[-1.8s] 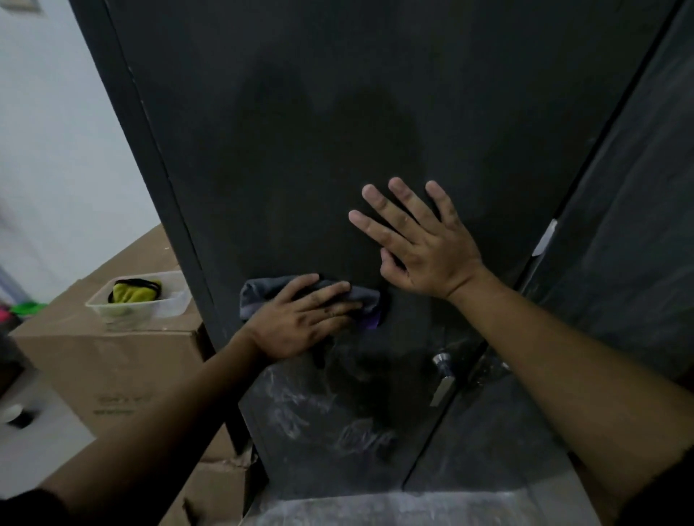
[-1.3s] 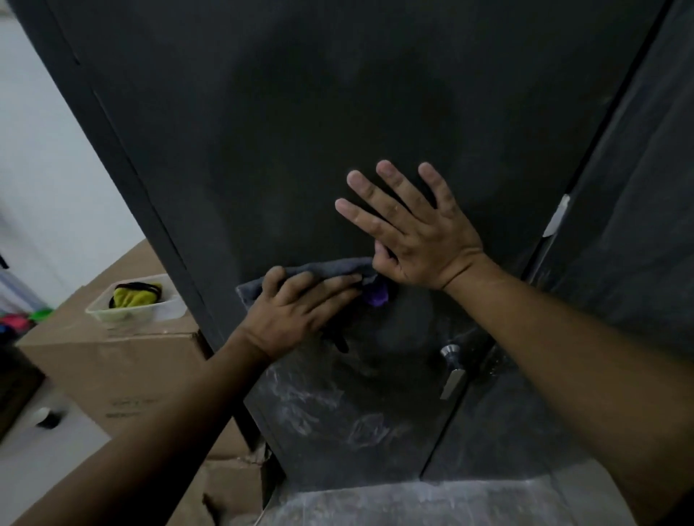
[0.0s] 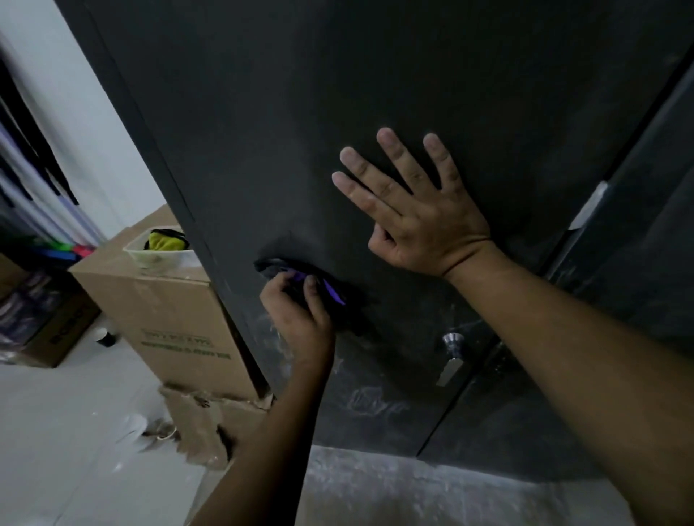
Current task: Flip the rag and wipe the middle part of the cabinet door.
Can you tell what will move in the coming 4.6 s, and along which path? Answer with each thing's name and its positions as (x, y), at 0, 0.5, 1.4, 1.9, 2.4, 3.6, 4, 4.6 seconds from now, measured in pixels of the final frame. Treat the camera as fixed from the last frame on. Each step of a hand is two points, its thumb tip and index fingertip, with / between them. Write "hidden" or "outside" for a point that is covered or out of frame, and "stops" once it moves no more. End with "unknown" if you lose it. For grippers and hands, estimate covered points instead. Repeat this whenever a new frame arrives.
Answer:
gray and purple rag: (304, 284) (276, 308) (338, 287) (352, 293) (408, 317) (398, 328) (319, 321) (261, 334)
left hand: (305, 279)/(292, 272) (268, 301)/(257, 300) (346, 304)/(342, 279) (363, 300)/(372, 295) (432, 342)/(459, 324) (413, 352)/(436, 333) (318, 336)/(330, 311) (262, 326)/(260, 312)
right hand: (382, 207)/(347, 157) (381, 207)/(347, 161) (383, 243)/(355, 212) (473, 263)/(484, 227) (496, 277)/(476, 230) (454, 308)/(430, 258) (374, 312)/(342, 277) (338, 311)/(308, 274)

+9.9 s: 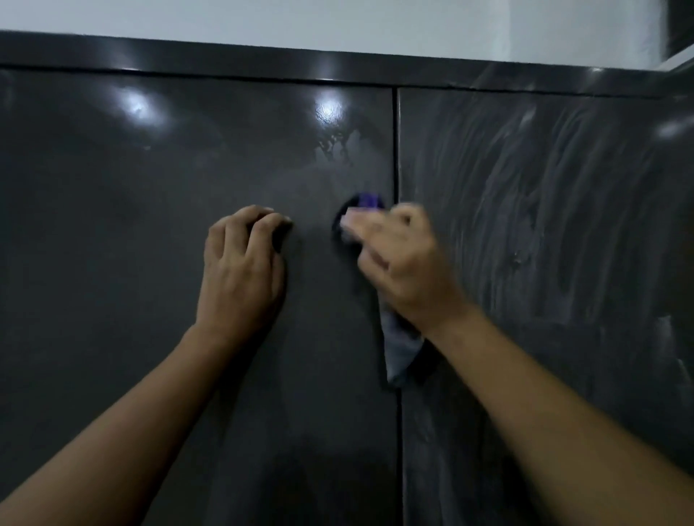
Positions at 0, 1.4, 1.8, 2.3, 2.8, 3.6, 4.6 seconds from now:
gray and purple rag: (385, 282) (464, 205) (460, 211) (455, 174) (462, 160) (407, 195) (427, 202)
left hand: (267, 248)/(275, 220) (371, 173)/(365, 149) (371, 174)/(366, 151) (371, 177)/(370, 150) (368, 173)/(366, 149) (346, 173)/(335, 140) (354, 178)/(347, 151)
right hand: (365, 242)/(351, 219) (438, 164)/(418, 143) (449, 151)/(431, 132) (435, 112)/(415, 95) (431, 104)/(410, 89) (379, 139)/(369, 120) (416, 148)/(392, 122)

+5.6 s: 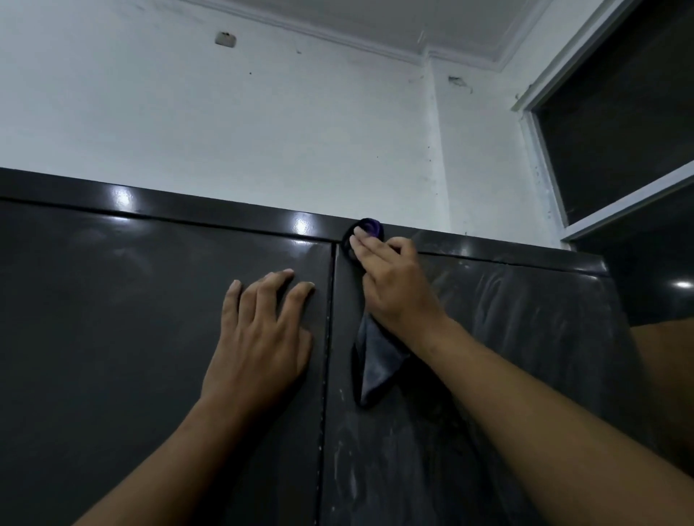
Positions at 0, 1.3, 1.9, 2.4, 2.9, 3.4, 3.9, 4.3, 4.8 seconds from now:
gray and purple rag: (374, 320) (437, 320) (462, 339) (430, 359) (412, 398) (430, 372) (463, 339) (472, 317) (457, 292)
left hand: (298, 329)/(298, 289) (300, 332)/(299, 291) (310, 329)/(310, 288) (306, 329)/(309, 287) (322, 345)/(318, 307) (413, 362)/(419, 308) (468, 316)/(432, 285) (479, 303)/(479, 261) (467, 304)/(483, 252)
right hand: (372, 271)/(355, 245) (450, 267)/(427, 241) (457, 288)/(436, 254) (411, 309)/(388, 276) (400, 351)/(368, 317) (430, 315)/(418, 289) (534, 242)/(509, 238) (528, 249)/(505, 237) (524, 250)/(510, 244)

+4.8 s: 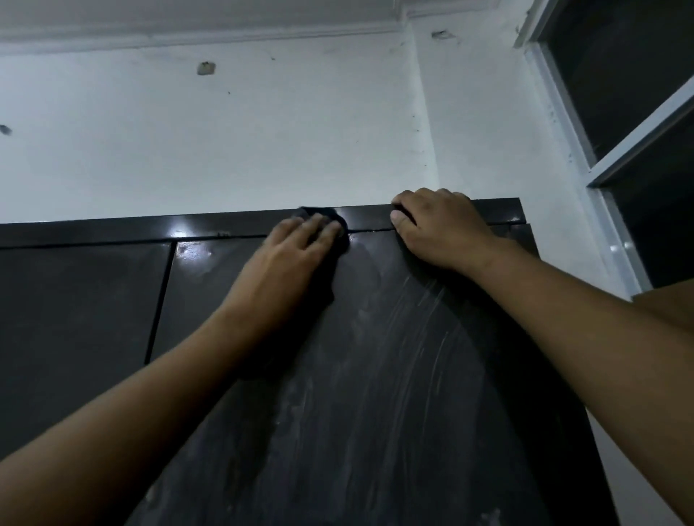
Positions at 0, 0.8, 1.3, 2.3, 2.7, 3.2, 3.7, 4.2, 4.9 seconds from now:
gray and purple rag: (309, 271) (372, 273) (395, 273) (421, 298) (437, 265) (438, 341) (451, 274) (439, 278) (374, 298)
left hand: (327, 282)/(335, 221) (414, 282)/(429, 243) (440, 284)/(457, 233) (457, 320)/(497, 301) (479, 279)/(503, 232) (476, 379)/(514, 351) (493, 288)/(519, 250) (487, 281)/(517, 254) (411, 304)/(432, 259)
right hand: (396, 209)/(395, 204) (456, 224)/(465, 194) (490, 228)/(486, 195) (534, 268)/(532, 244) (530, 274)/(527, 262) (536, 284)/(529, 266) (536, 309)/(525, 289) (542, 321)/(527, 300) (542, 332)/(543, 276)

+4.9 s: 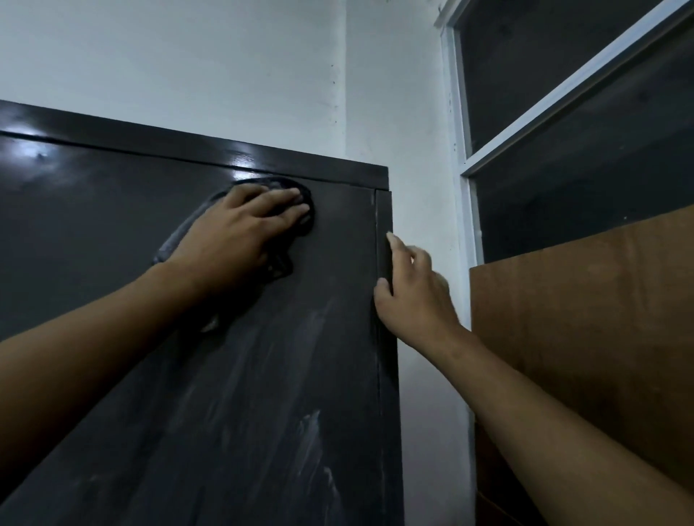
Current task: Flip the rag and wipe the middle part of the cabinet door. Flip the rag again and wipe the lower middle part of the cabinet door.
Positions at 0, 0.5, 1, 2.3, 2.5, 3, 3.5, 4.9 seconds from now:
gray and purple rag: (241, 236) (196, 290) (230, 264) (243, 305) (228, 314) (253, 305) (226, 410) outside
left hand: (276, 246)/(302, 208) (236, 329)/(268, 297) (259, 290)/(298, 262) (272, 323)/(303, 298) (252, 334)/(286, 314) (284, 310)/(305, 285) (229, 326)/(242, 305) outside/(106, 525)
right hand: (379, 280)/(390, 236) (337, 281)/(338, 236) (339, 285)/(340, 237) (342, 286)/(340, 239) (344, 284)/(338, 238) (345, 283)/(340, 239) (307, 326)/(296, 298) outside

